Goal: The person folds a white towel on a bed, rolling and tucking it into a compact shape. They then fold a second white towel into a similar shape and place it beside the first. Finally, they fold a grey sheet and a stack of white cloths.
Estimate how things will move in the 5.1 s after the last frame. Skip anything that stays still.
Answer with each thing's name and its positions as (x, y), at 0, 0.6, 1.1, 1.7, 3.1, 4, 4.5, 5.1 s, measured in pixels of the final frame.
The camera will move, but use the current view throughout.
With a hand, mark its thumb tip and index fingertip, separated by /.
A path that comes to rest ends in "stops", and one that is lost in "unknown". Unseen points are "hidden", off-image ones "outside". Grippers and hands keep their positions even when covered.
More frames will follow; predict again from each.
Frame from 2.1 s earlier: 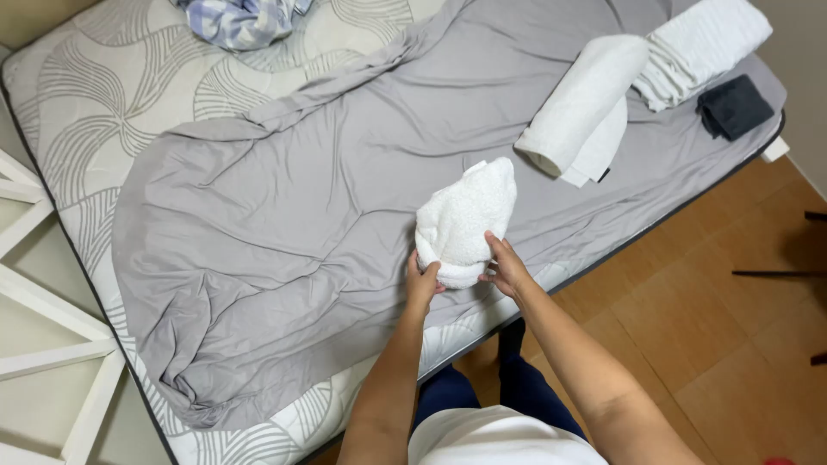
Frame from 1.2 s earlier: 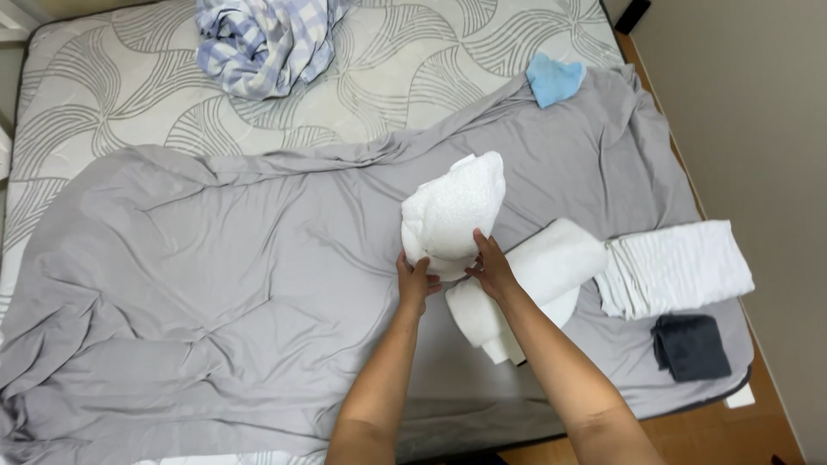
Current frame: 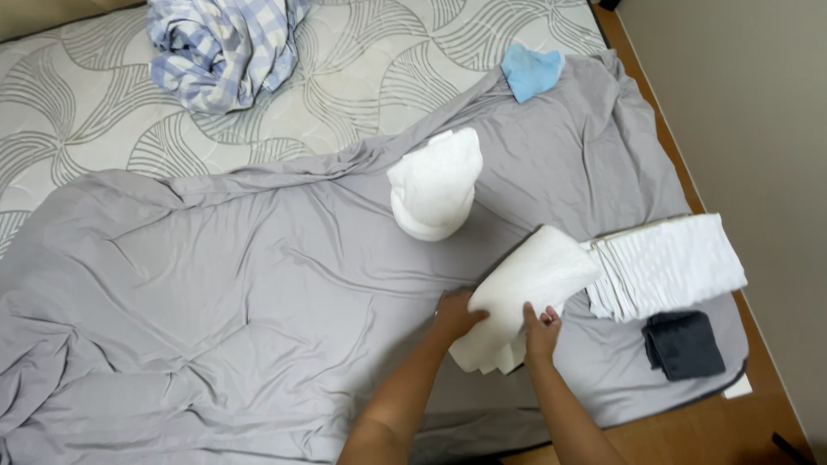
white towel with black tag: (522, 297) (414, 359) (306, 389) (242, 405) (170, 368) (196, 343) (209, 342) (78, 429)
left hand: (490, 313)/(474, 297) (388, 354)/(391, 348) (302, 391)/(311, 374) (274, 423)/(252, 388) (182, 403)/(189, 362) (185, 378)/(193, 370) (184, 360)/(187, 358) (128, 331)/(131, 320)
right hand: (528, 305)/(546, 307) (465, 336)/(441, 343) (343, 356)/(339, 363) (312, 379)/(309, 383) (232, 369)/(236, 368) (218, 404)/(219, 416) (231, 369)/(220, 372) (282, 355)/(290, 360)

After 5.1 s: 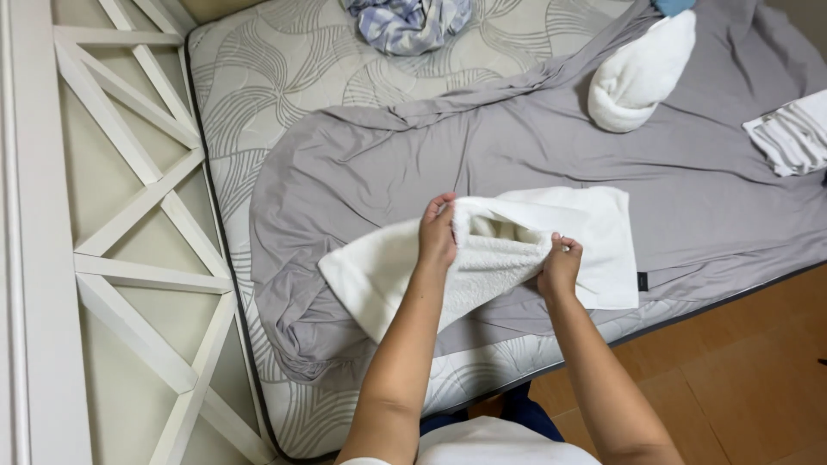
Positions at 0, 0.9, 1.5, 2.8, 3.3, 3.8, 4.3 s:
white towel with black tag: (491, 256) (501, 275) (524, 273) (505, 286) (511, 289) (483, 273) (498, 273)
left hand: (452, 203)/(452, 194) (555, 265)/(534, 234) (536, 206)/(540, 205) (431, 221)/(409, 214) (471, 259)/(462, 250) (398, 245)/(395, 230) (477, 270)/(473, 258)
right hand: (557, 233)/(561, 239) (568, 210)/(557, 197) (564, 237)/(567, 225) (510, 235)/(508, 229) (474, 259)/(474, 250) (495, 259)/(504, 243) (493, 273)/(488, 253)

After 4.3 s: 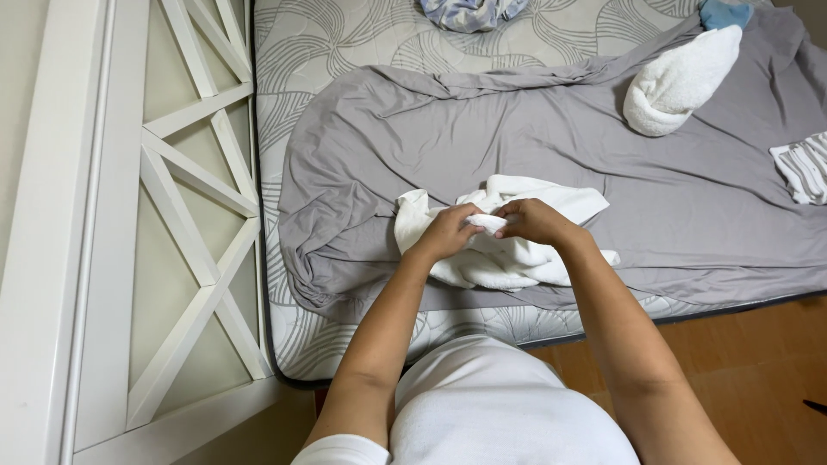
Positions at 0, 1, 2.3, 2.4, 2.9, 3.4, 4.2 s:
white towel with black tag: (501, 239) (513, 242) (520, 248) (520, 248) (507, 235) (499, 245) (485, 245)
left hand: (483, 232)/(481, 221) (505, 217)/(495, 214) (510, 203)/(512, 190) (505, 203)/(510, 191) (444, 158)/(446, 150) (455, 164)/(462, 158) (413, 187)/(407, 168)
right hand: (497, 237)/(495, 221) (514, 209)/(505, 201) (519, 204)/(514, 184) (518, 208)/(512, 184) (522, 206)/(522, 190) (498, 223)/(495, 215) (503, 209)/(503, 205)

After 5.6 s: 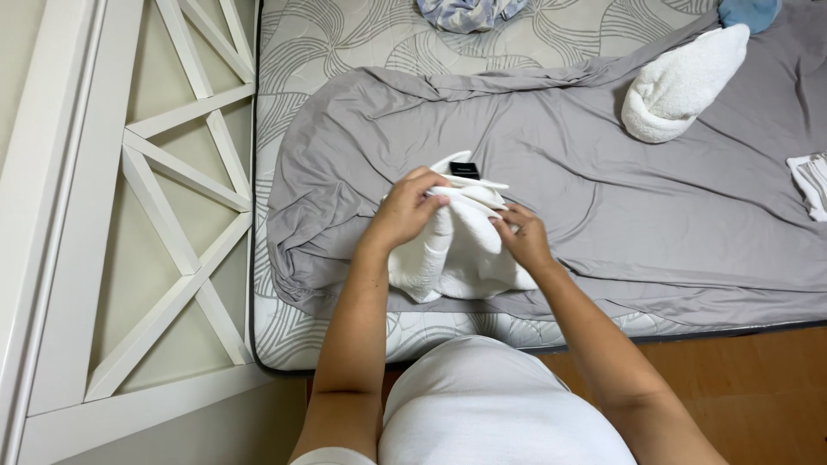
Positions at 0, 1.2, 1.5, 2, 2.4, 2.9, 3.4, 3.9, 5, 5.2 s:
white towel with black tag: (459, 235) (475, 233) (472, 231) (501, 235) (485, 238) (464, 235) (461, 235) (468, 235) (492, 218) (498, 222)
left hand: (451, 203)/(452, 192) (532, 228)/(529, 205) (536, 228)/(537, 210) (549, 214)/(550, 200) (482, 202)/(478, 188) (422, 175)/(415, 169) (531, 223)/(526, 209) (540, 206)/(539, 189) (536, 145)/(537, 130) (540, 143)/(541, 127)
right hand: (494, 221)/(493, 211) (542, 225)/(544, 217) (545, 232)/(544, 224) (559, 221)/(562, 206) (557, 217)/(558, 202) (560, 214)/(561, 202) (538, 222)/(537, 211) (543, 204)/(545, 197) (530, 227)/(529, 220) (529, 229)/(528, 223)

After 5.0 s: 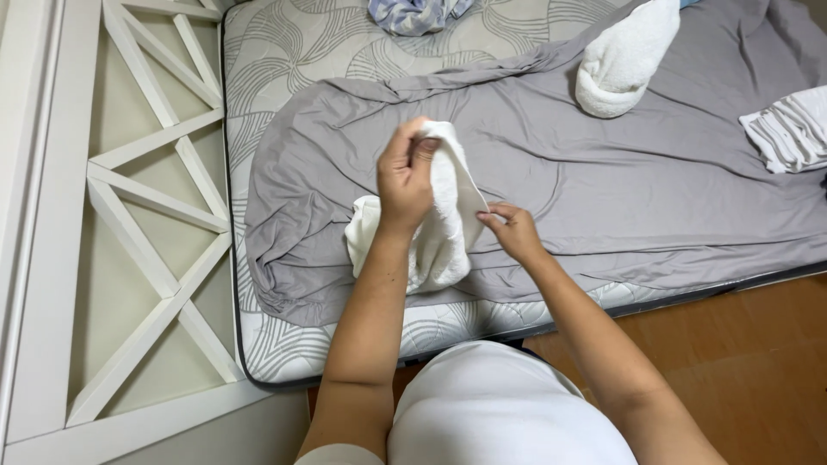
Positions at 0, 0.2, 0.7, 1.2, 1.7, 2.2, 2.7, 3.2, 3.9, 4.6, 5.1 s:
white towel with black tag: (429, 217) (432, 220) (403, 207) (430, 212) (456, 242) (465, 216) (449, 192) (434, 229) (392, 214) (404, 119) (444, 181)
left hand: (439, 143)/(438, 129) (439, 140)/(438, 126) (328, 139)/(332, 136) (325, 152)/(318, 144) (485, 216)/(480, 204) (427, 140)/(426, 143) (343, 161)/(335, 167) (428, 186)/(405, 158) (343, 130)/(342, 119) (296, 110)/(290, 102) (434, 227)/(434, 221)
right hand: (478, 222)/(477, 216) (473, 224)/(473, 219) (502, 180)/(500, 183) (490, 170)/(492, 168) (483, 210)/(480, 211) (535, 234)/(545, 224) (556, 109)/(563, 98) (450, 164)/(447, 144) (447, 208)/(448, 204) (540, 59)/(541, 51) (514, 224)/(515, 210)

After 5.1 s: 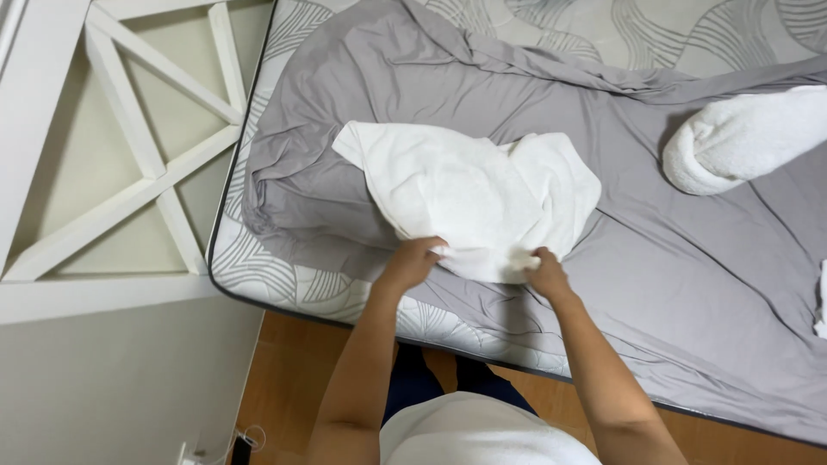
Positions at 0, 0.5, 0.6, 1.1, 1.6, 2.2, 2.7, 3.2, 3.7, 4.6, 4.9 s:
white towel with black tag: (476, 198) (484, 196) (489, 202) (577, 249) (750, 252) (800, 233) (738, 218) (744, 212) (727, 216) (715, 231) (744, 237)
left hand: (442, 253)/(445, 245) (483, 268)/(481, 230) (479, 267)/(479, 230) (545, 270)/(546, 251) (803, 286)/outside (673, 214)/(682, 202) (754, 273)/(746, 266) (752, 166)/(767, 136) (784, 219)/(766, 210) (762, 212)/(768, 200) (772, 220)/(784, 206)
right hand: (527, 267)/(534, 252) (498, 263)/(489, 246) (530, 271)/(526, 249) (770, 295)/(762, 281) (813, 304)/(814, 293) outside (756, 268)/(747, 265) (781, 246)/(774, 240) (763, 237)/(760, 231) (785, 219)/(796, 208) outside/(824, 212)

